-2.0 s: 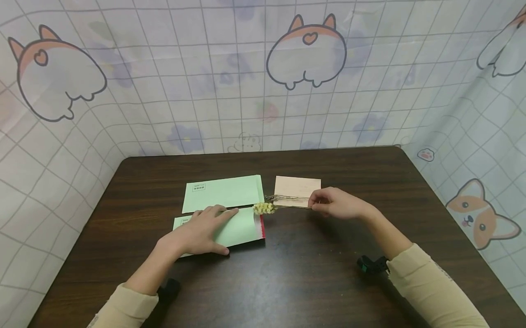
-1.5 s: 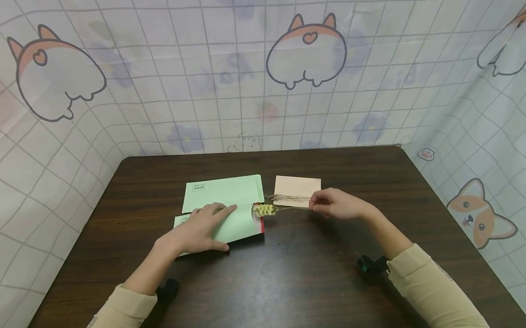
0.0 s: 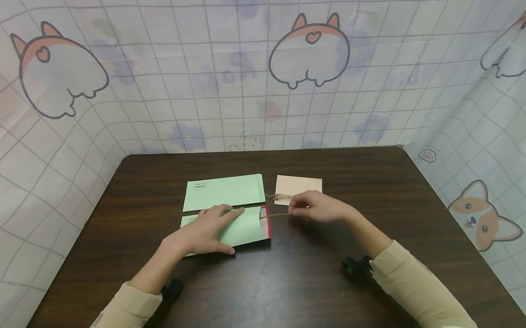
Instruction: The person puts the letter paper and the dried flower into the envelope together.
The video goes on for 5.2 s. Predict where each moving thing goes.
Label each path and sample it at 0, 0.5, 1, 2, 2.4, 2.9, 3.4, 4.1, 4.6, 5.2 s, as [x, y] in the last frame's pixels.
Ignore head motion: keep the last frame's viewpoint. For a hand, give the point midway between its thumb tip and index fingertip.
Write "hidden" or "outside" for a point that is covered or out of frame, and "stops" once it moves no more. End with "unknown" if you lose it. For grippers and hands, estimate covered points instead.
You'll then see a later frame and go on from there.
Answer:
right hand: [290, 212] [284, 213] [279, 214] [274, 215] [271, 216] [269, 218] [270, 219] [271, 219] [273, 219] [275, 219]

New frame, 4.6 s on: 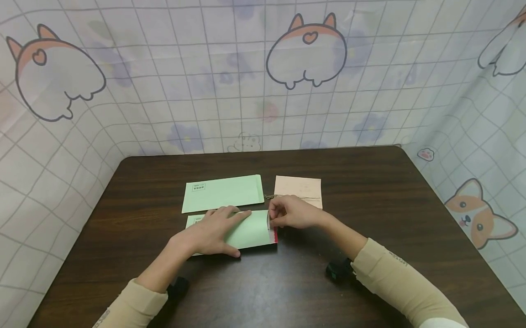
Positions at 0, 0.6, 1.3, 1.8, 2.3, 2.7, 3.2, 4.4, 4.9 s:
green envelope with red edge: [231, 232] [231, 232] [229, 233] [229, 233] [227, 235] [224, 236] stops

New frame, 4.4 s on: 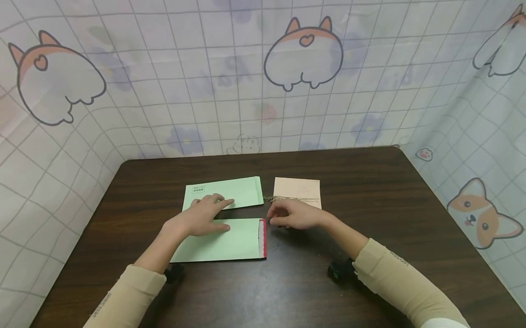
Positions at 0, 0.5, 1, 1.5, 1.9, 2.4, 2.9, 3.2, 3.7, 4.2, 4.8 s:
left hand: [232, 212] [224, 205] [220, 198] [221, 193] [223, 193] stops

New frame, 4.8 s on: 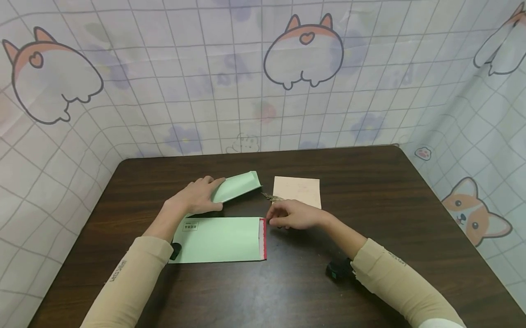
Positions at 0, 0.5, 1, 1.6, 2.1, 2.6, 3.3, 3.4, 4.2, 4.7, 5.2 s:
plain green envelope: [222, 193] [223, 192] [226, 190] [234, 196] [241, 201] [240, 205] [240, 211] stops
left hand: [224, 189] [224, 188] [226, 188] [233, 194] [240, 200] [240, 203] [242, 207] [244, 209] [244, 207] stops
right hand: [269, 220] [270, 219] [270, 205] [277, 191] [279, 189] [274, 196] [270, 199] stops

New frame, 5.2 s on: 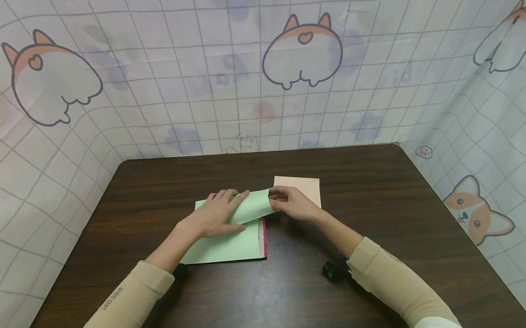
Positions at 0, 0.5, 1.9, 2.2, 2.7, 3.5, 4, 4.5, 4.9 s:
plain green envelope: [236, 210] [235, 211] [231, 211] [231, 210] [229, 210] [225, 207] stops
right hand: [266, 196] [265, 198] [268, 202] [268, 202] [268, 202] [277, 200] [288, 197] [300, 189] [310, 182]

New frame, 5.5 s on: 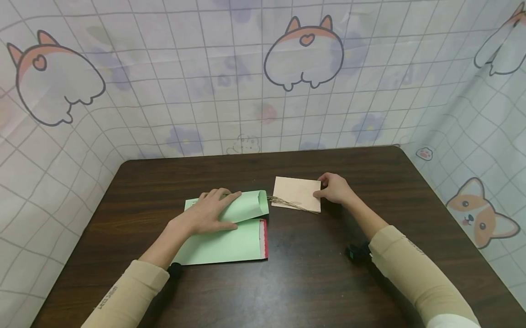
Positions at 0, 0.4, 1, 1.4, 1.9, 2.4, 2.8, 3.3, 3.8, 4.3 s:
peach letter paper: [297, 194] [298, 191] [303, 171] [294, 184] [288, 194] [286, 198] [281, 198] [277, 199] [273, 196] [270, 197]
thin green-brown dried sprig: [287, 203] [285, 200] [277, 185] stops
right hand: [313, 187] [317, 181] [323, 163] [313, 171] [306, 181] [302, 185] [288, 192] [280, 195] [278, 197] [304, 188]

